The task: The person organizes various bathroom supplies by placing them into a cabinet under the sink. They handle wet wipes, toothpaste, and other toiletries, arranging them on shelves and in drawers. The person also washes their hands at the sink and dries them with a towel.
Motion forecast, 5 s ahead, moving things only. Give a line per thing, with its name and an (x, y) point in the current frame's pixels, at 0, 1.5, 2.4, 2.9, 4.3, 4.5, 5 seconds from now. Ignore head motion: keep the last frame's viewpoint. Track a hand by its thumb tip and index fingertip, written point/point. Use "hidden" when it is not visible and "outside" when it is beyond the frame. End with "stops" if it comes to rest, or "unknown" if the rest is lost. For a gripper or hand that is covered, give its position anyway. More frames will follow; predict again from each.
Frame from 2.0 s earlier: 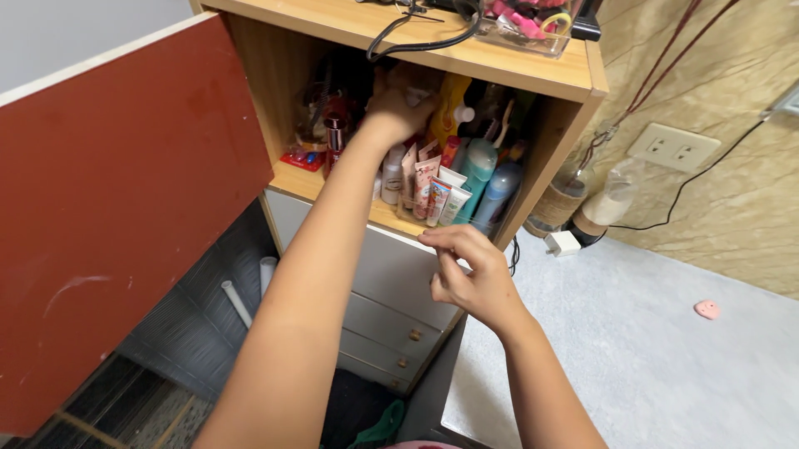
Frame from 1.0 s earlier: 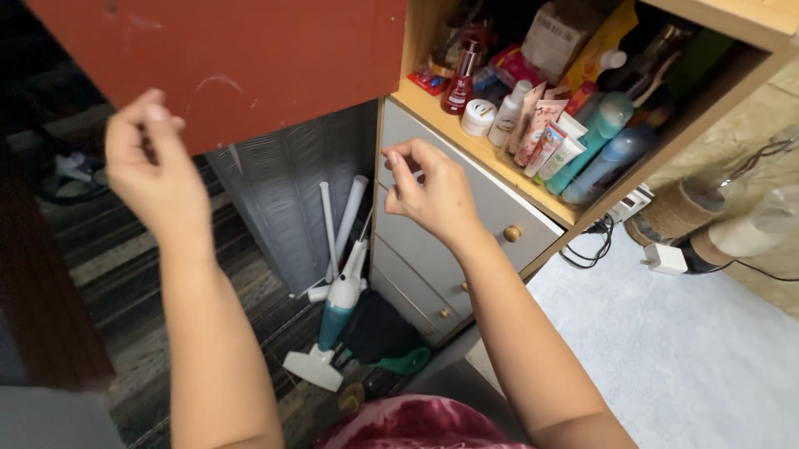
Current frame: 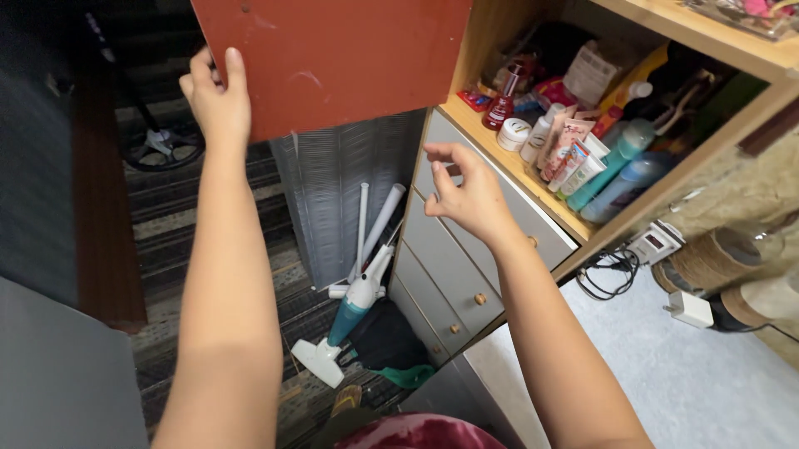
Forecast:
white cabinet door with red inner face and wooden knob: (337, 52) (541, 122) (599, 142) (599, 142) (599, 142) (599, 142) (597, 113)
small pink plastic item: outside outside outside outside outside outside (738, 277)
left hand: (235, 51)/(216, 46) (599, 218)/(602, 154) (528, 264)/(526, 264) (568, 339)/(566, 332) outside outside (748, 172)/(746, 134)
right hand: (435, 166)/(428, 152) (612, 221)/(711, 192) (559, 300)/(592, 287) (592, 371)/(625, 362) outside outside (749, 300)/(769, 281)

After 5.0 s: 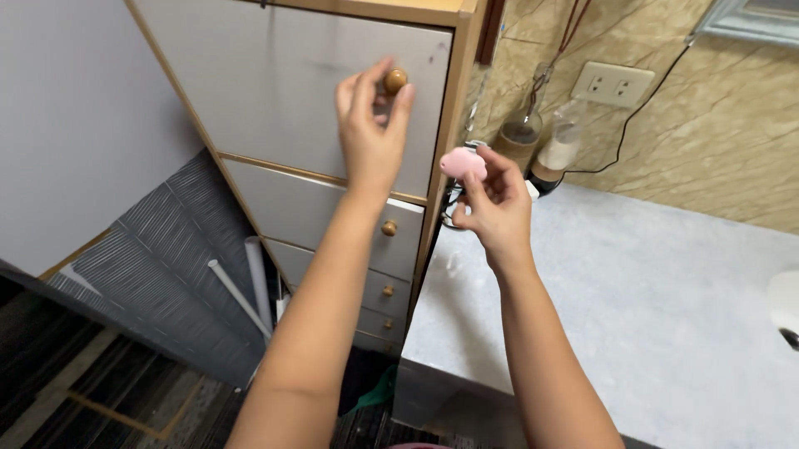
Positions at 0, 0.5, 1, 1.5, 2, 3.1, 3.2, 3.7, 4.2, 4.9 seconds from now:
white cabinet door with red inner face and wooden knob: (312, 94) (244, 146) (25, 195) (25, 195) (25, 195) (185, 164) (214, 148) (264, 119) (242, 98) (260, 95)
small pink plastic item: (462, 163) (391, 175) (296, 200) (238, 133) hidden hidden hidden hidden hidden hidden
left hand: (405, 95)/(385, 70) (225, 167)/(220, 145) (277, 217)/(247, 185) (251, 147)/(247, 130) (286, 135)/(293, 128) (219, 223)/(228, 211) (244, 219)/(244, 204) (300, 201)/(287, 182) (315, 202)/(301, 174) (346, 203)/(322, 171)
right hand: (470, 177)/(476, 156) (403, 183)/(412, 159) (318, 205)/(319, 182) (327, 194)/(324, 184) (339, 196)/(333, 190) (342, 194)/(335, 187) (360, 186)/(351, 177) (413, 160)/(418, 142) (386, 156)/(412, 132) (405, 150)/(428, 138)

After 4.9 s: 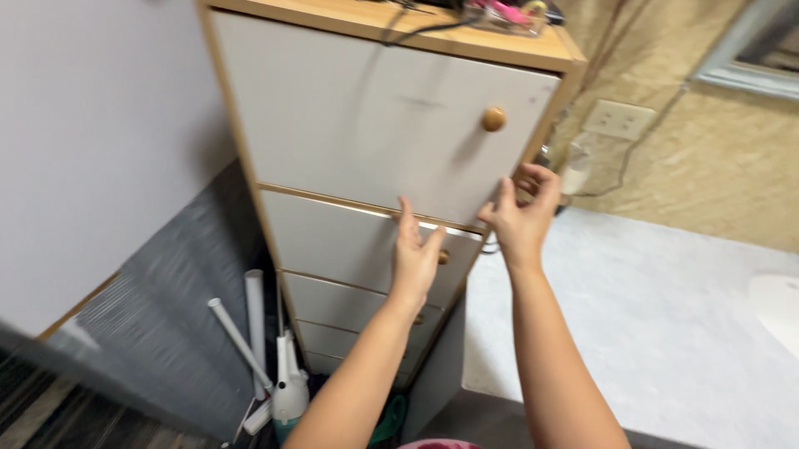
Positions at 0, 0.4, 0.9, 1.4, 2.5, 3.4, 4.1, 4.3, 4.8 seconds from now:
white cabinet door with red inner face and wooden knob: (381, 125) (409, 127) hidden hidden hidden hidden hidden hidden hidden
left hand: (442, 230)/(403, 199) (508, 256)/(491, 221) (705, 341)/(696, 334) outside outside outside outside outside outside
right hand: (504, 178)/(528, 166) (530, 209)/(546, 194) (750, 333)/(743, 334) outside outside outside outside outside outside

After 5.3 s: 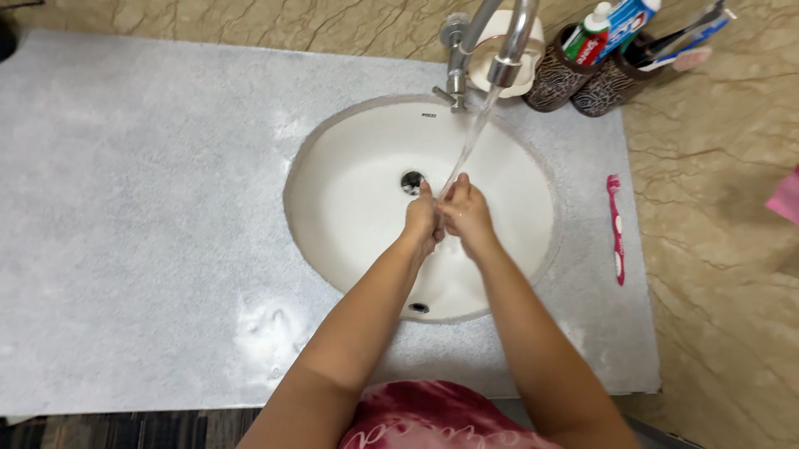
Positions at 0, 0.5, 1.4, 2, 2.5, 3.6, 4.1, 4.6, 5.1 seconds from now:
left hand: (425, 184)/(440, 202) (447, 193)/(458, 205) (431, 215)/(443, 223) (411, 194)/(405, 202) (446, 181)/(447, 189) (423, 195)/(424, 201) (338, 151)/(340, 155) (405, 177)/(415, 184) (379, 205)/(391, 205)
right hand: (450, 186)/(442, 195) (441, 193)/(428, 194) (440, 202)/(439, 205) (468, 151)/(446, 151) (460, 197)/(459, 205) (459, 185)/(446, 185) (379, 159)/(372, 149) (453, 179)/(439, 175) (418, 209)/(406, 204)

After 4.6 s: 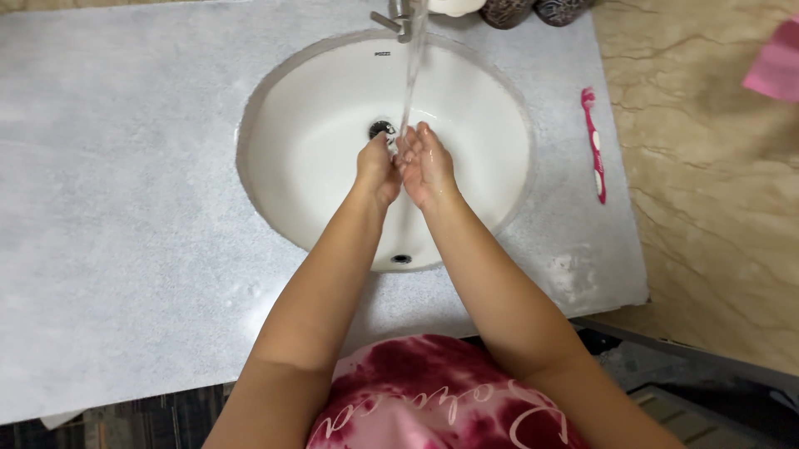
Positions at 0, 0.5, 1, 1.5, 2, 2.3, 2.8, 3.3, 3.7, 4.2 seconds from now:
left hand: (380, 132)/(395, 137) (358, 167)/(371, 164) (378, 158)/(380, 164) (381, 152)/(402, 153) (452, 215)/(440, 193) (358, 179)/(338, 131) (340, 105)/(370, 74) (363, 225)/(361, 217) (404, 142)/(399, 154) (400, 166)/(404, 156)
right hand: (428, 124)/(416, 123) (401, 163)/(389, 160) (414, 145)/(410, 133) (485, 194)/(479, 144) (467, 171)/(446, 140) (405, 155)/(402, 132) (452, 93)/(430, 98) (386, 169)/(371, 144) (408, 120)/(418, 131) (415, 147)/(412, 135)

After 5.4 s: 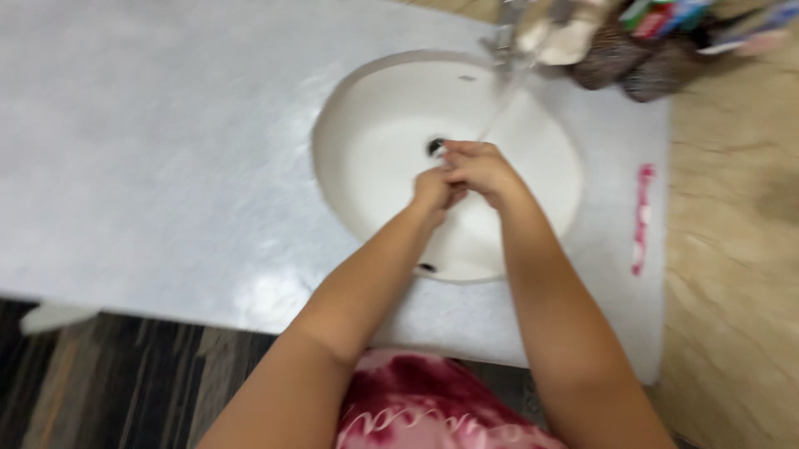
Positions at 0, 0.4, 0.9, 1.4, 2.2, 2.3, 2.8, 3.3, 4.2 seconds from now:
left hand: (452, 170)/(462, 168) (443, 163)/(445, 172) (395, 180)/(410, 191) (399, 178)/(390, 180) (413, 172)/(428, 177) (421, 167)/(438, 170) (425, 194)/(411, 193) (440, 170)/(436, 178) (460, 150)/(456, 164)
right hand: (453, 168)/(451, 148) (451, 153)/(450, 166) (422, 185)/(426, 186) (494, 136)/(468, 128) (429, 187)/(430, 159) (438, 168)/(435, 164) (502, 166)/(493, 192) (464, 160)/(460, 153) (452, 155)/(455, 105)

